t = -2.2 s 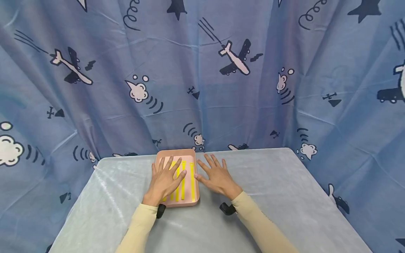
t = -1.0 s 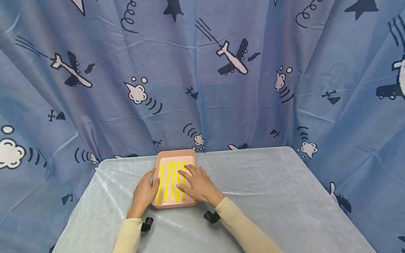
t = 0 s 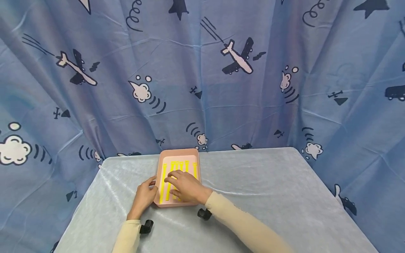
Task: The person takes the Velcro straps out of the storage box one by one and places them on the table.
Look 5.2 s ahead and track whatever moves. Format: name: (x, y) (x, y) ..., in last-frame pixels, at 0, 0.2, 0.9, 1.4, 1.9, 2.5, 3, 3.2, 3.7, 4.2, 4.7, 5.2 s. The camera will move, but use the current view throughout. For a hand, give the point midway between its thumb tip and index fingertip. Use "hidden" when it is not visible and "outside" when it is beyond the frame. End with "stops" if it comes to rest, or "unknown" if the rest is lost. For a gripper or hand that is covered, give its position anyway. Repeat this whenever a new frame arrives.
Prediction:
yellow Velcro strap: (163, 183) (163, 183) (163, 183) (163, 183) (163, 183) (165, 183) (162, 183) (162, 181) (165, 176) (175, 170) (186, 170) (199, 169)
right hand: (174, 186) (174, 185) (171, 182) (171, 186) (170, 187) (172, 185) (169, 183) (169, 181) (173, 176) (181, 169) (192, 166) (205, 162)

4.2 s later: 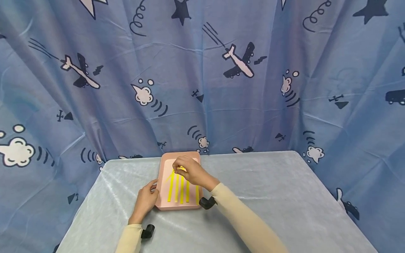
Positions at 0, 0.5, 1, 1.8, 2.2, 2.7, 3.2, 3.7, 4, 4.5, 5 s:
yellow Velcro strap: (176, 173) (187, 173) (199, 172) (212, 179) stops
right hand: (182, 172) (193, 169) (206, 165) (221, 171) (219, 171) (217, 171) (217, 172) (217, 172) (218, 171) (217, 170) (208, 173)

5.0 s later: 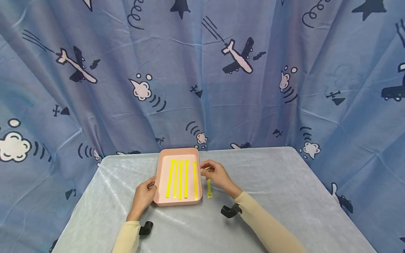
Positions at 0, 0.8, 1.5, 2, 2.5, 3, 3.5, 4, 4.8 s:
right hand: (207, 168) (184, 172) (174, 170) (173, 174) (175, 177) (177, 179) (173, 180) (172, 176) (174, 174)

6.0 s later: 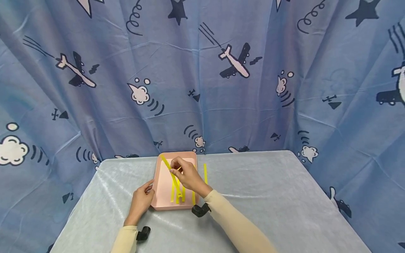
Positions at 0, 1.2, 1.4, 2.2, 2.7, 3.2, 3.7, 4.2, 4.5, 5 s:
yellow Velcro strap: (173, 175) (189, 176) (192, 177) (206, 183) (213, 182) stops
right hand: (178, 169) (196, 169) (199, 170) (213, 175) (219, 175) (222, 173) stops

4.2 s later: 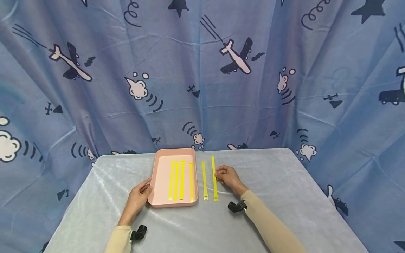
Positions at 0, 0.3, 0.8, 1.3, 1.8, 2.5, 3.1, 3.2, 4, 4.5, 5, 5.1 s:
right hand: (222, 172) (222, 173) (223, 171) (221, 174) (213, 175) (200, 173) (183, 174) (181, 175) (174, 182) stops

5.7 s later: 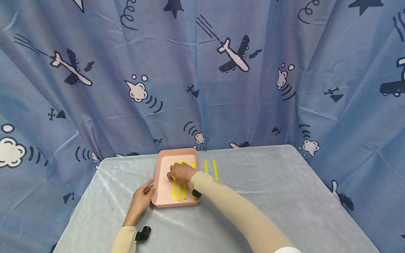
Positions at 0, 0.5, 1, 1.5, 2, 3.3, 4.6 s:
yellow Velcro strap: (175, 181) (173, 181) (172, 181) (171, 177) (173, 174) (182, 173) (204, 172)
right hand: (182, 180) (179, 181) (177, 179) (177, 175) (181, 175) (187, 165) (211, 161)

